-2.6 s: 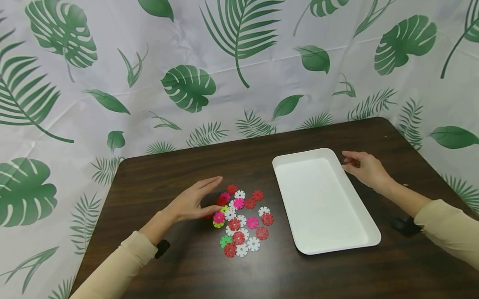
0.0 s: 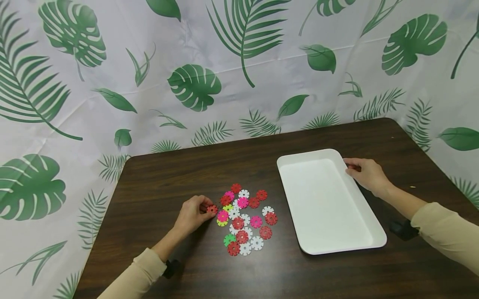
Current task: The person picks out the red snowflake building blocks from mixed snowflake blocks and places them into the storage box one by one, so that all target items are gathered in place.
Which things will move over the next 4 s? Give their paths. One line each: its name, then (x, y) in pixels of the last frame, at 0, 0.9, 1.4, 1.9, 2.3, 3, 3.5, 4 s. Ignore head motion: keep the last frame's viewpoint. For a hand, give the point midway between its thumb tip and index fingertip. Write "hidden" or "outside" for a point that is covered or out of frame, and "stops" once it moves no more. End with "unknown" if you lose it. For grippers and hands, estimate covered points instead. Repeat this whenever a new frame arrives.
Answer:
red snowflake block: (213, 210) (213, 208) (234, 186) (291, 165) (319, 165) (326, 166) (328, 167) (329, 167)
left hand: (216, 210) (215, 206) (237, 183) (292, 164) (319, 163) (326, 164) stops

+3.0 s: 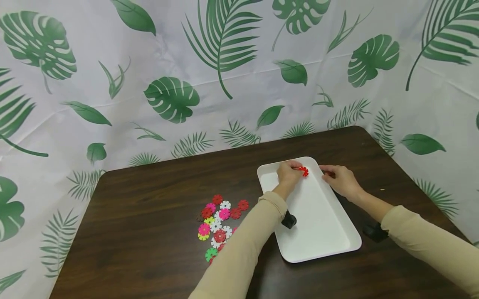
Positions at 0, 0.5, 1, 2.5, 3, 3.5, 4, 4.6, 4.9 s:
left hand: (304, 170) (306, 171) (304, 171) (244, 176) (215, 194) (208, 203) (209, 209) stops

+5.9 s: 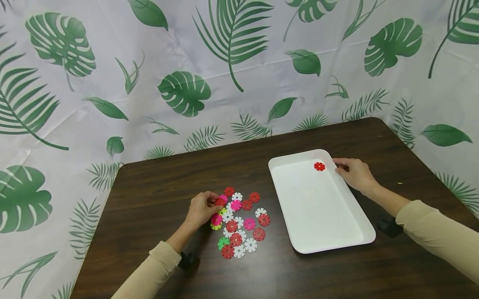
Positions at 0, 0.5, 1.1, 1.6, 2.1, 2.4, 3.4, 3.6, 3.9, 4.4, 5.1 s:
red snowflake block: (220, 203) (220, 203) (220, 202) (221, 202) (221, 202) (225, 196) (303, 172) (313, 173) (320, 174) (325, 177) (326, 178)
left hand: (223, 203) (223, 203) (223, 203) (224, 202) (223, 200) (227, 195) (305, 171) (314, 172) (322, 173) (326, 175) (326, 175)

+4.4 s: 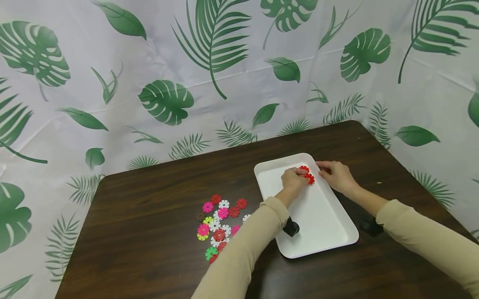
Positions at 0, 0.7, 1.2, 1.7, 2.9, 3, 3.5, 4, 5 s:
left hand: (310, 178) (310, 178) (308, 177) (305, 177) (242, 196) (240, 199) (223, 214) (219, 226) (222, 234)

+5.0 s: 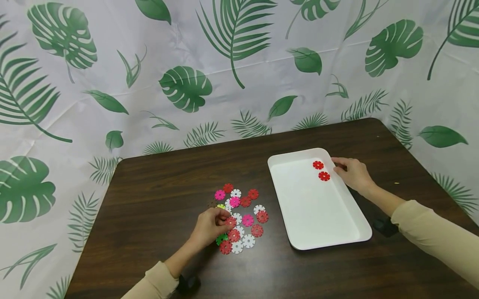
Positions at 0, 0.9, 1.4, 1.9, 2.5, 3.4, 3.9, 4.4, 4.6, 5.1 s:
red snowflake block: (231, 223) (231, 223) (232, 223) (232, 222) (232, 221) (235, 210) (257, 192) (306, 180) (319, 181) (328, 186)
left hand: (234, 223) (235, 222) (236, 222) (236, 222) (236, 221) (238, 209) (261, 190) (308, 178) (321, 180) (330, 184)

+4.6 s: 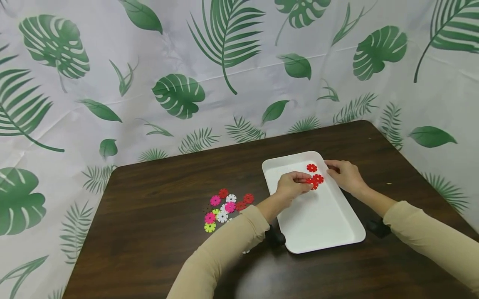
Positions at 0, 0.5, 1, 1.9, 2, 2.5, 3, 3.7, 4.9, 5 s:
red snowflake block: (312, 184) (321, 188) (322, 190) stops
left hand: (314, 182) (323, 186) (325, 188) (325, 189) (324, 189) (325, 187) (314, 181) (280, 184) (226, 234) (224, 238)

